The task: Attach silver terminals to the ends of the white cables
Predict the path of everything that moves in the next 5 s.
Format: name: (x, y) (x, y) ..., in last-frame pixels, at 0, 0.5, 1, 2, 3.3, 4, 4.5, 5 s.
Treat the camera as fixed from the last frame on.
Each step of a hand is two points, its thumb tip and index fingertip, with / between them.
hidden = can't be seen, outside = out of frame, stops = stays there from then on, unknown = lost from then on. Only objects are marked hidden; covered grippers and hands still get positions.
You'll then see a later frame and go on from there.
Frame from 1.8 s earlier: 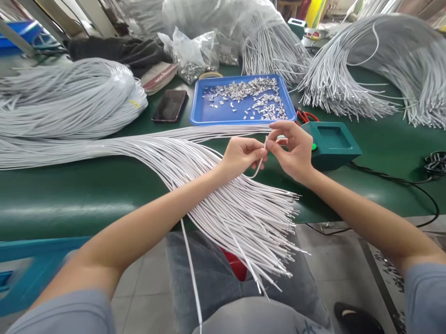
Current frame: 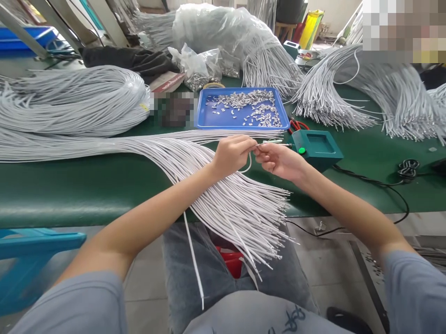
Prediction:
left hand: (254, 145)/(258, 151) (254, 152)/(258, 143) (257, 154)/(255, 144) (255, 151)/(253, 142) (259, 143)/(254, 143) (261, 138)/(255, 143) stops
right hand: (258, 146)/(258, 150) (277, 149)/(279, 145) (275, 149)/(279, 150) (270, 149)/(275, 150) (254, 134)/(246, 129) (260, 132)/(256, 138) (257, 133)/(253, 136) (256, 134)/(254, 137)

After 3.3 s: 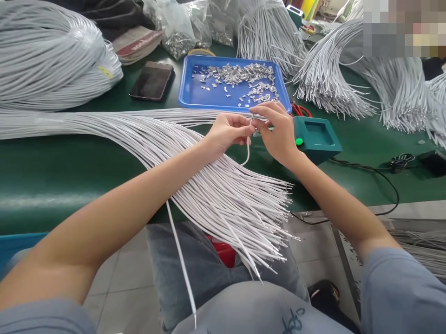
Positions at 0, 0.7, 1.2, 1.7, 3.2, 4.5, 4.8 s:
left hand: (258, 130)/(253, 129) (262, 124)/(253, 130) (263, 127)/(256, 130) (264, 126)/(257, 131) (253, 137)/(257, 126) (256, 142)/(253, 132) (253, 141)/(252, 131)
right hand: (253, 118)/(243, 112) (259, 117)/(255, 123) (257, 117)/(252, 120) (255, 119)/(252, 122) (273, 130)/(274, 128) (269, 127)/(269, 131) (283, 119)/(276, 124)

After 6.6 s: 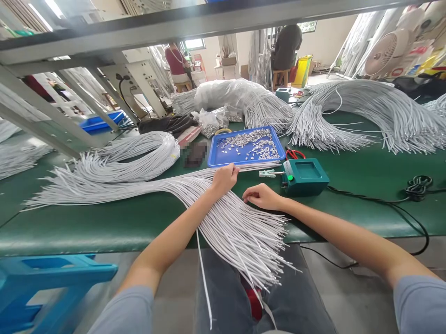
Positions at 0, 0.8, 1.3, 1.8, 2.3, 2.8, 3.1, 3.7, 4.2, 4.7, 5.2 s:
left hand: (236, 169)/(236, 173) (261, 179)/(260, 181) (263, 182)/(261, 183) (264, 182)/(261, 183) (267, 183)/(262, 184) (265, 181)/(260, 183) (266, 182)/(261, 183) stops
right hand: (250, 199)/(243, 202) (260, 176)/(256, 167) (259, 178)/(256, 171) (261, 174)/(261, 172) (260, 175)/(261, 166) (260, 172)/(261, 162) (258, 174)/(261, 165) (260, 170)/(258, 161) (259, 173)/(259, 165) stops

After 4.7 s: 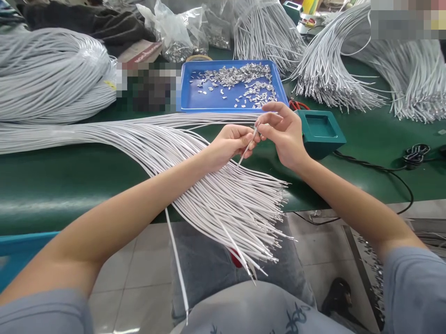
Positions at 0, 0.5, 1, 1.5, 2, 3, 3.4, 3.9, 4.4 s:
left hand: (266, 134)/(258, 145) (265, 136)/(259, 144) (268, 138)/(253, 142) (267, 140)/(250, 141) (264, 136)/(245, 139) (264, 134)/(248, 140) (265, 136)/(254, 145) (265, 134)/(257, 144) (264, 133)/(255, 148)
right hand: (255, 124)/(257, 111) (254, 126)/(256, 116) (265, 120)/(261, 108) (262, 126)/(252, 118) (265, 125)/(256, 125) (258, 121)/(254, 127) (256, 123)/(247, 123) (251, 125)/(256, 135) (253, 125)/(253, 131)

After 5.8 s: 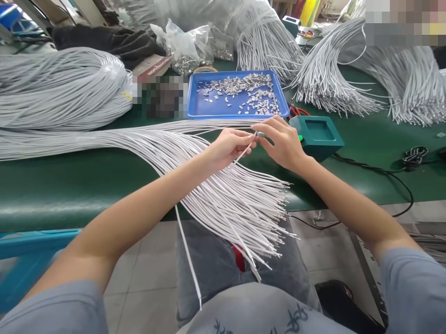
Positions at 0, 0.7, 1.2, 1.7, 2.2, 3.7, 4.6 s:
left hand: (258, 138)/(257, 142) (251, 138)/(254, 142) (253, 144)/(252, 135) (248, 143)/(251, 135) (250, 145)/(251, 137) (278, 198)/(281, 204) (206, 136)/(212, 135)
right hand: (257, 135)/(248, 132) (255, 137)/(260, 142) (270, 138)/(271, 133) (274, 138)/(276, 138) (270, 140)/(272, 143) (245, 153)/(238, 154) (241, 164)/(235, 166)

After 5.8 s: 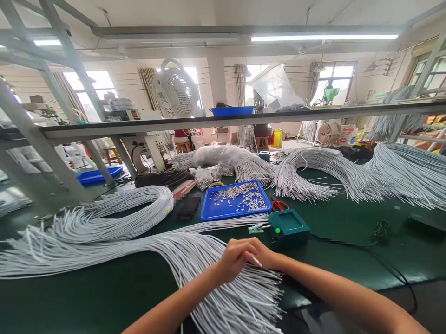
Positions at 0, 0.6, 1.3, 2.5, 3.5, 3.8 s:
white cable: (256, 261) (246, 238) (252, 248) (251, 248) (253, 248) (254, 251)
left hand: (247, 254)/(254, 257) (249, 226)/(249, 230) (258, 235)/(258, 236) (258, 237)/(257, 239) (258, 236)/(255, 235) (261, 239)/(255, 237)

